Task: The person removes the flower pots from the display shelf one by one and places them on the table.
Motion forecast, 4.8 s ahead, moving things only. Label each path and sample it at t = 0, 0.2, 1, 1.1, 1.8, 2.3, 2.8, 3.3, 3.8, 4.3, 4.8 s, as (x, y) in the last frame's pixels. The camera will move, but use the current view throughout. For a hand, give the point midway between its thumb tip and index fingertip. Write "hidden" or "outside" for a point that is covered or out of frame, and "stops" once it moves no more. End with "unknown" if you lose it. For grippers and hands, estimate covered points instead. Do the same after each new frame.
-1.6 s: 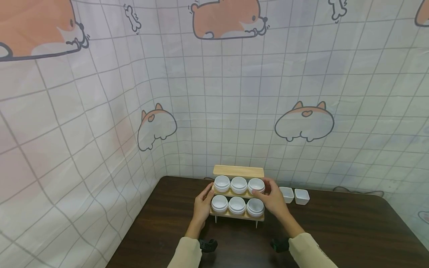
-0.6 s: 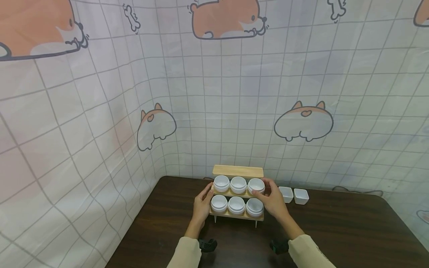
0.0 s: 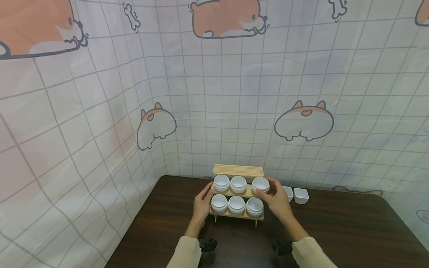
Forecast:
round white flower pot: (260, 185) (263, 186) (271, 187) (272, 188) (279, 192) (282, 195) (284, 198) (286, 201) (287, 204) stops
right hand: (258, 182) (260, 182) (269, 183) (270, 184) (276, 188) (279, 191) (282, 193) (284, 197) (284, 199) stops

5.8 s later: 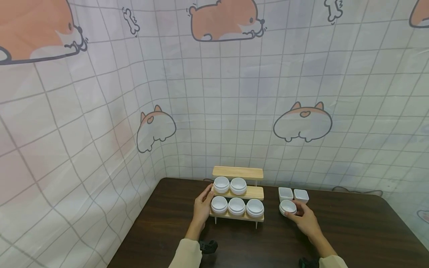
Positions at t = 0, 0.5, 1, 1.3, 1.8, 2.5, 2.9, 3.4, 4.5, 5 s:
right hand: (284, 204) (284, 204) (285, 205) (285, 204) (289, 200) (277, 190) (267, 186) (256, 183) (240, 182) (238, 182)

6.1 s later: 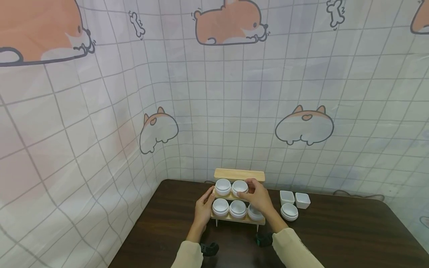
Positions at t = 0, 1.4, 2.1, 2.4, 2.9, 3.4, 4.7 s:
round white flower pot: (239, 189) (240, 188) (244, 189) (249, 189) (254, 190) (263, 193) (288, 200)
right hand: (239, 185) (240, 184) (243, 185) (247, 185) (252, 187) (261, 190) (286, 196)

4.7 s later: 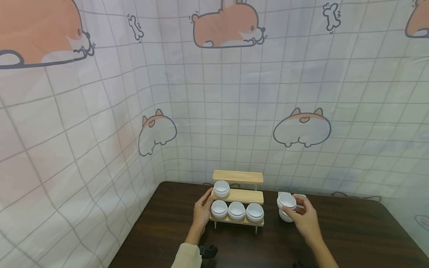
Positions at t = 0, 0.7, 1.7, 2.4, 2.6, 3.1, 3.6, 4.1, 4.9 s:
round white flower pot: (286, 203) (298, 206) (306, 214) stops
right hand: (284, 198) (295, 201) (303, 208) (304, 210) stops

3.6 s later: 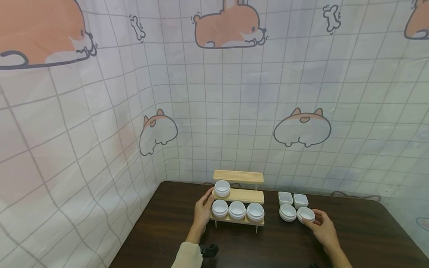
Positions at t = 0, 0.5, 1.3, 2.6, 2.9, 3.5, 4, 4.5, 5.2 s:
right hand: (303, 211) (302, 211) (304, 211) (282, 191) (264, 189) (243, 186) (231, 183) (226, 184) (222, 185)

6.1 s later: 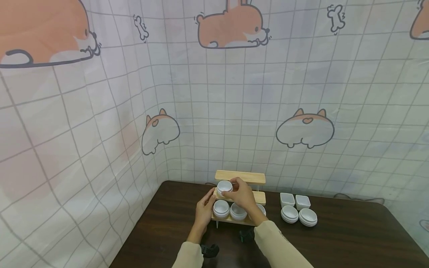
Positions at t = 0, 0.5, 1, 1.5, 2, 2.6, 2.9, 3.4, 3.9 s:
round white flower pot: (225, 189) (227, 188) (232, 188) (240, 190) (249, 193) (261, 199) (267, 202) (277, 208) (285, 213)
right hand: (225, 185) (227, 185) (232, 185) (239, 187) (246, 189) (259, 195) (265, 198) (274, 203) (281, 209)

